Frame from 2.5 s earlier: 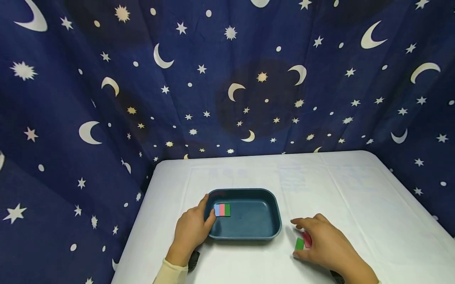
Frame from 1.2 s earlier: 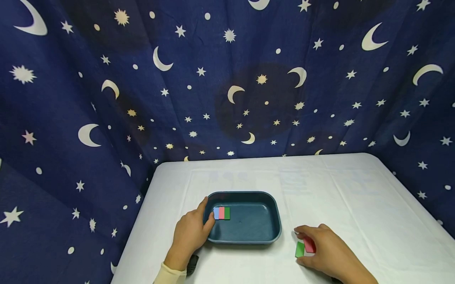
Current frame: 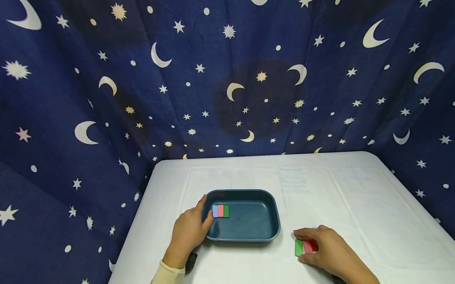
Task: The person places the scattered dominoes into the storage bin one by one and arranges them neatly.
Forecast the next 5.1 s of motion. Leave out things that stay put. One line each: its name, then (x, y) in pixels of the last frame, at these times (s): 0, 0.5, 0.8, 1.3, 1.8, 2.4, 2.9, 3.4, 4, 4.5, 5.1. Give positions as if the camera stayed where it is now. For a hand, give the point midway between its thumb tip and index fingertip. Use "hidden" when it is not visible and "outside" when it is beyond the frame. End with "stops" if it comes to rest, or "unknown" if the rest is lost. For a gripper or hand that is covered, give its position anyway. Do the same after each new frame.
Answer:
green domino: (299, 248) (299, 248) (299, 247) (298, 246) (298, 246) (297, 245) (296, 244) (295, 243) (294, 233) (293, 221) (277, 207)
right hand: (304, 249) (304, 249) (303, 248) (303, 248) (303, 247) (300, 245) (299, 243) (297, 241) (297, 230) (297, 218) (282, 206)

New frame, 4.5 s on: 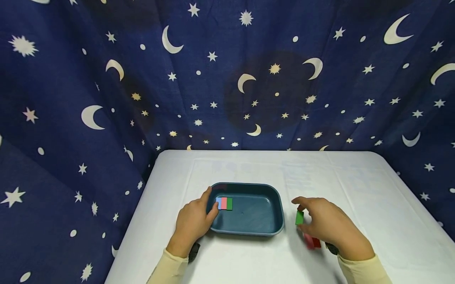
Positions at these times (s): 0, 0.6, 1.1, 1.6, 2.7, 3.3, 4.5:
green domino: (299, 219) (284, 204) (263, 199) (243, 198) (236, 206) stops
right hand: (303, 216) (289, 202) (268, 198) (247, 198) (242, 207) stops

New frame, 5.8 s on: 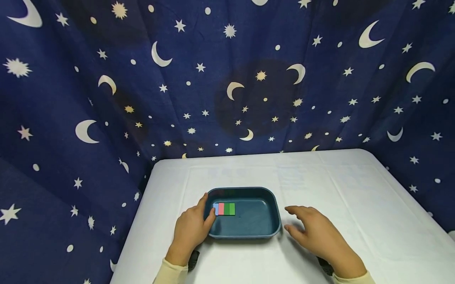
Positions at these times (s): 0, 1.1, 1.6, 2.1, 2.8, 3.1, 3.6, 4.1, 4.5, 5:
right hand: (293, 219) (312, 232) (310, 235) stops

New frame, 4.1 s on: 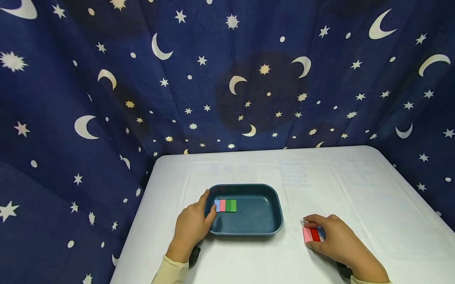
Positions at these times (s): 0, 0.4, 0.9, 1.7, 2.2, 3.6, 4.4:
pink domino: (307, 235) (307, 234) (307, 235) (306, 234) (305, 233) (272, 192) (239, 193)
right hand: (313, 234) (312, 234) (312, 235) (311, 234) (309, 231) (278, 190) (243, 192)

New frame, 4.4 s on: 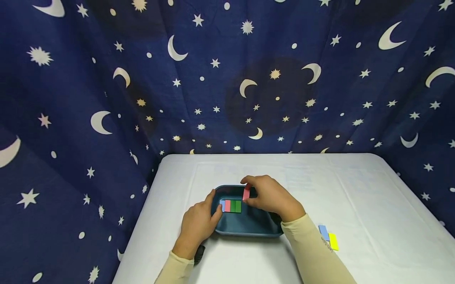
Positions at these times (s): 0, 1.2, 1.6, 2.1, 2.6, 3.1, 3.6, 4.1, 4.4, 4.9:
pink domino: (246, 194) (244, 205) stops
right hand: (250, 193) (249, 204) (249, 205) (249, 206) (248, 206) (248, 206) (251, 203) (271, 211) (287, 217) (308, 227)

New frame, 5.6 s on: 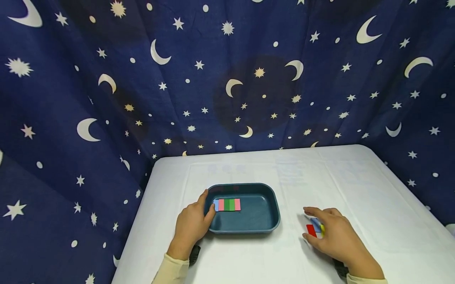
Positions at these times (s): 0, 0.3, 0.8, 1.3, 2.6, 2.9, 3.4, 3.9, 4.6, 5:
red domino: (311, 230) (311, 230) (311, 230) (311, 231) (310, 228) (309, 229) (309, 227) (306, 226) (301, 220) (289, 202)
right hand: (311, 224) (313, 228) (318, 232) (318, 231) (317, 228) (316, 228) (316, 227) (312, 224) (305, 217) (294, 199)

